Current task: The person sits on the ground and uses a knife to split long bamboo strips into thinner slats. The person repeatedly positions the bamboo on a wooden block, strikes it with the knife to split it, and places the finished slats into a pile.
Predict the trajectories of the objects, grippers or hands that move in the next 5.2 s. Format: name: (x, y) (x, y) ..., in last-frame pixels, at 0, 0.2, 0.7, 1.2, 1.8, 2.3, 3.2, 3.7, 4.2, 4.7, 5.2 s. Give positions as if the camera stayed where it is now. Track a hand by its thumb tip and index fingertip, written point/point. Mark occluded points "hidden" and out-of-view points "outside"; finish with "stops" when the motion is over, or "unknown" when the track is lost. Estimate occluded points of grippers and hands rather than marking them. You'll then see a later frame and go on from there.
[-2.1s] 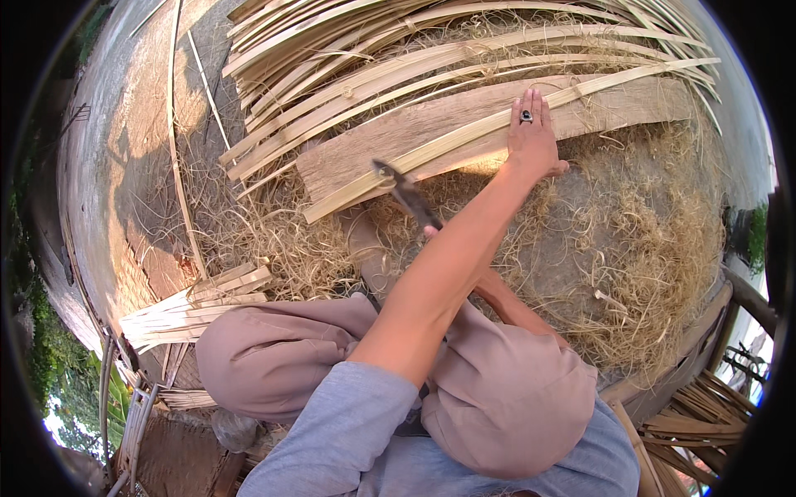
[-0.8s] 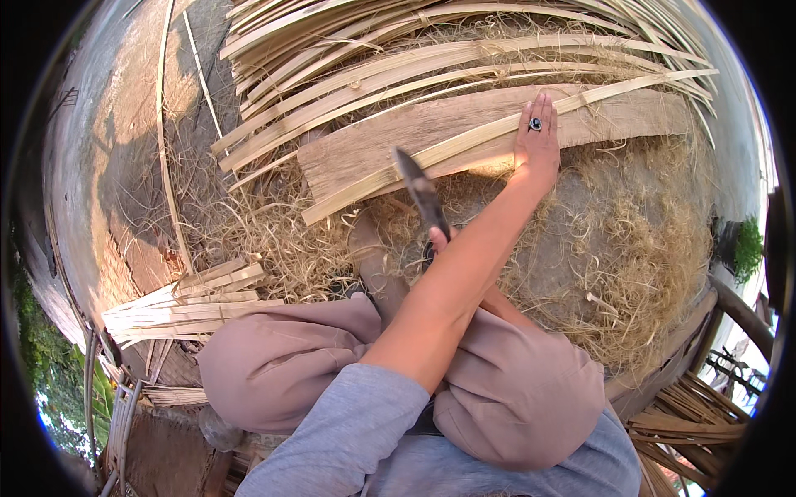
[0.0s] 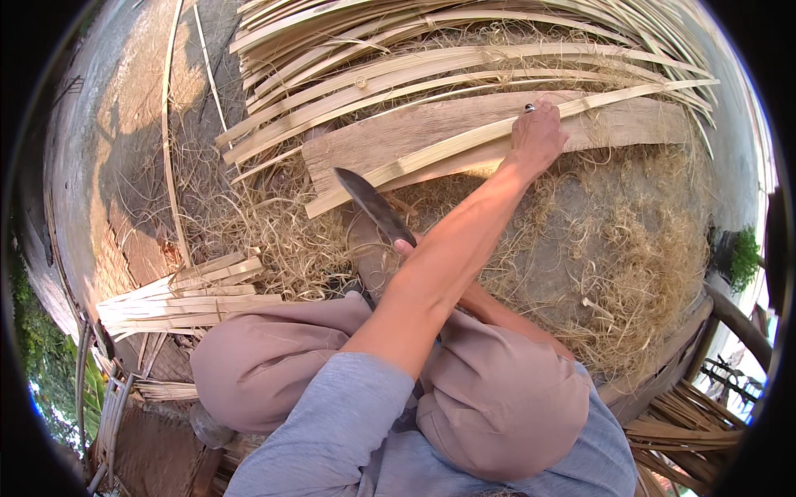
large knife with black handle: (388, 221) (442, 196) (432, 193) (361, 274) (435, 202) (388, 232) (455, 173) (358, 268) (409, 213) (433, 187) (405, 200)
left hand: (568, 147)/(549, 107) (550, 124)/(536, 111) (551, 125)/(538, 117) (551, 122)/(537, 116) (549, 122)/(535, 114) (550, 121)/(535, 112) (558, 111)/(551, 108) (551, 108)/(547, 106) (541, 111)/(545, 110) (546, 104)/(540, 104) (549, 108)/(543, 109)
right hand: (398, 262)/(402, 254) (441, 240)/(443, 230) (424, 250)/(433, 224) (386, 272)/(391, 260) (420, 260)/(426, 234) (410, 257)/(412, 243) (413, 257)/(415, 246) (390, 281)/(391, 268) (432, 243)/(435, 231) (422, 247)/(424, 235) (410, 260)/(410, 248)

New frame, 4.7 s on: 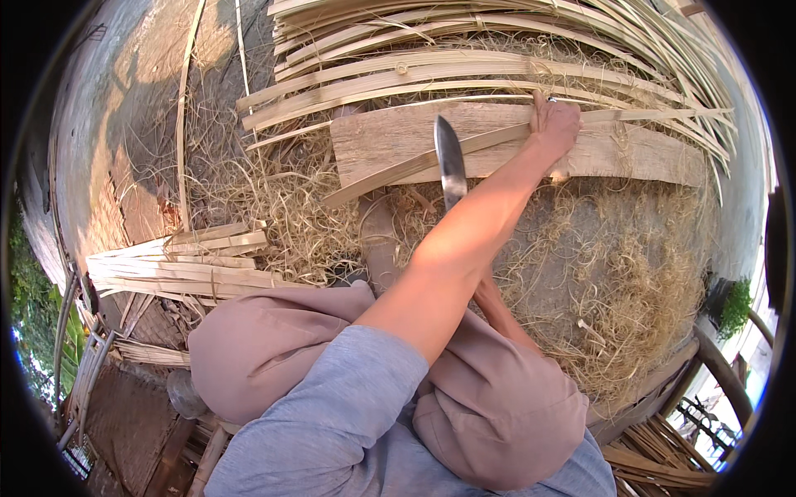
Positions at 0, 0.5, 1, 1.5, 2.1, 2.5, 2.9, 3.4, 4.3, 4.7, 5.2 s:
large knife with black handle: (454, 186) (422, 195) (480, 175) (465, 194) (422, 213) (422, 210) (378, 262) (437, 203) (430, 233) (509, 203) (489, 192)
long flat bamboo strip: (516, 132) (511, 133) (516, 130) (513, 132) (512, 135) (511, 135) (511, 132) (515, 131) (508, 128) (539, 127) (541, 175)
left hand: (578, 123)/(571, 122) (580, 128)/(574, 128) (570, 165)/(558, 103) (541, 167)/(557, 105) (541, 174)/(557, 108) (541, 171)/(557, 106) (545, 167)/(564, 104) (543, 155)/(565, 107) (556, 101)/(535, 86) (360, 188)/(349, 197) (369, 185)/(371, 200)
right hand: (434, 246)/(437, 233) (420, 256)/(420, 244) (465, 218)/(466, 218) (462, 241)/(466, 229) (445, 238)/(450, 228) (424, 250)/(428, 240) (407, 268)/(401, 257) (449, 237)/(458, 232) (434, 254)/(440, 253) (484, 227)/(483, 234) (463, 205)/(465, 216)

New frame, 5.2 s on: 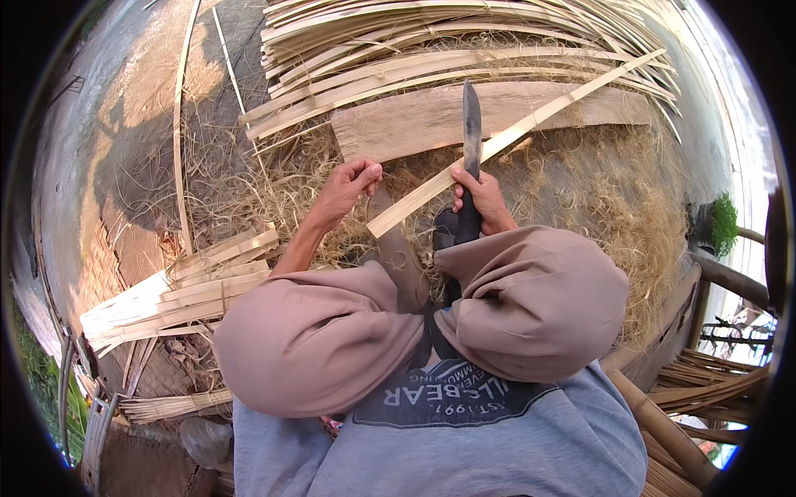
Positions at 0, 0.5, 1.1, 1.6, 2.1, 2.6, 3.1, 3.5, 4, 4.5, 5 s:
large knife with black handle: (471, 155) (481, 165) (511, 130) (451, 158) (550, 138) (539, 138) (445, 183) (559, 125) (542, 126) (515, 129) (486, 148)
long flat bamboo strip: (510, 134) (518, 146) (521, 108) (517, 105) (509, 120) (498, 133) (496, 126) (488, 119) (489, 122) (453, 136) (481, 129)
left hand: (373, 163)/(375, 179) (421, 165)/(417, 183) (411, 175)/(399, 198) (420, 166)/(410, 189) (390, 194)/(381, 219) (362, 210)/(367, 217) (377, 191)/(390, 190) (368, 209)/(367, 189) (380, 191)/(380, 185) (315, 236)/(316, 228) (387, 191)/(376, 211)
right hand: (453, 170)/(457, 181) (460, 184)/(461, 192) (508, 171)/(523, 158) (466, 199)/(482, 195) (524, 162)/(536, 163) (528, 154)/(537, 167) (471, 204)/(486, 202) (551, 142)/(558, 157) (533, 156)/(543, 166) (525, 161)/(537, 166) (479, 172)/(491, 178)

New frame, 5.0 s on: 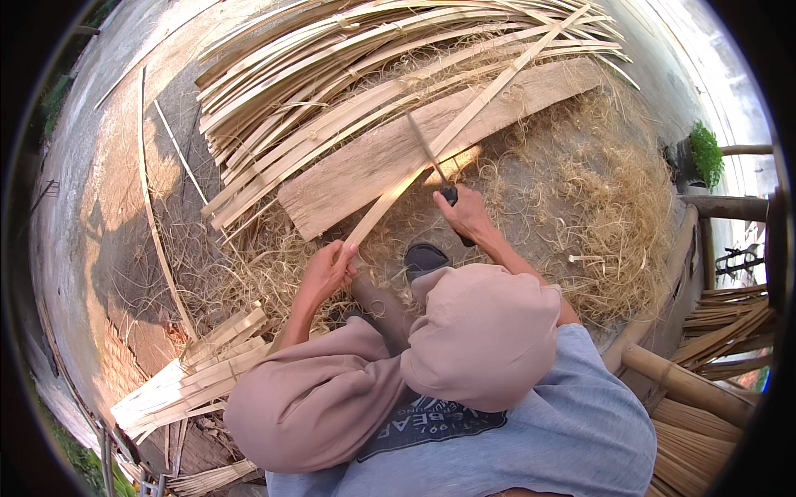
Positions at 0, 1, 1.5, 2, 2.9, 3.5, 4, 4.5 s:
large knife with black handle: (439, 173) (521, 133) (457, 156) (400, 233) (559, 129) (503, 118) (524, 117) (432, 196)
long flat bamboo strip: (429, 155) (434, 164) (402, 184) (398, 192) (407, 185) (406, 187) (398, 203) (402, 189)
left hand: (351, 247)/(349, 266) (332, 278)/(325, 273) (342, 262)/(333, 268) (344, 253)/(342, 233) (321, 275)/(316, 255) (349, 271)/(338, 278) (314, 328)/(311, 322) (363, 245)/(356, 236)
right hand: (438, 199)/(453, 201) (509, 163)/(520, 172) (478, 185)/(492, 185) (431, 247)/(443, 234) (550, 144)/(559, 156) (494, 150)/(508, 154) (520, 138)/(533, 149) (448, 231)/(464, 219)

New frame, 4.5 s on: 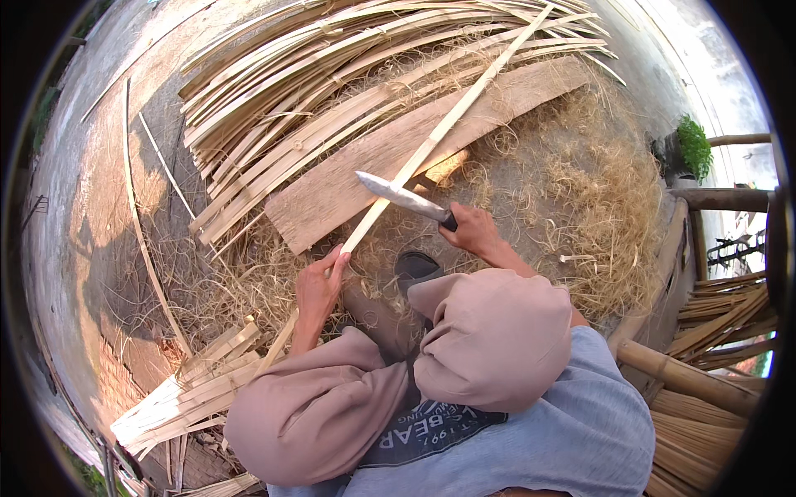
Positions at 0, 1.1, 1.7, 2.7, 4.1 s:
large knife with black handle: (415, 203) (479, 126) (523, 131) (416, 173) (517, 114)
long flat bamboo strip: (384, 199) (362, 218) (367, 210) stops
left hand: (349, 258)/(341, 248) (293, 319)/(289, 304) (301, 290)/(299, 285) (304, 306)/(299, 318) (306, 299)/(301, 282)
right hand: (434, 237)/(448, 224) (485, 156)/(497, 159) (519, 147)/(528, 161) (448, 189)/(462, 183) (506, 126)/(516, 136)

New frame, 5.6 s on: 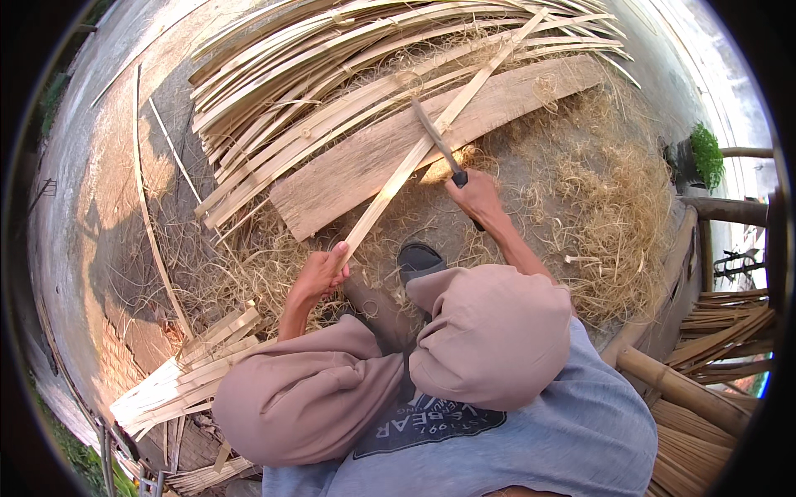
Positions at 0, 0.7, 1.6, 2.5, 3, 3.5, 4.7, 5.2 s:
large knife with black handle: (444, 152) (418, 185) (471, 132) (487, 126) (399, 204) (406, 175) (418, 182) (357, 264)
long flat bamboo strip: (379, 203) (376, 214) (353, 221) (348, 216) (359, 222) (363, 215) (350, 228) (346, 231)
left hand: (345, 242)/(345, 276) (307, 291)/(309, 322) (257, 347)/(259, 369) (312, 261)/(305, 263) (342, 253)/(335, 240) (341, 243)/(339, 241) (309, 290)/(300, 276) (319, 283)/(309, 281)
right hand: (447, 186)/(461, 187) (447, 205)/(463, 203) (488, 163)/(501, 162) (488, 141)/(502, 158) (414, 227)/(432, 228) (421, 199)/(442, 203) (431, 203)/(452, 208) (382, 265)/(406, 258)

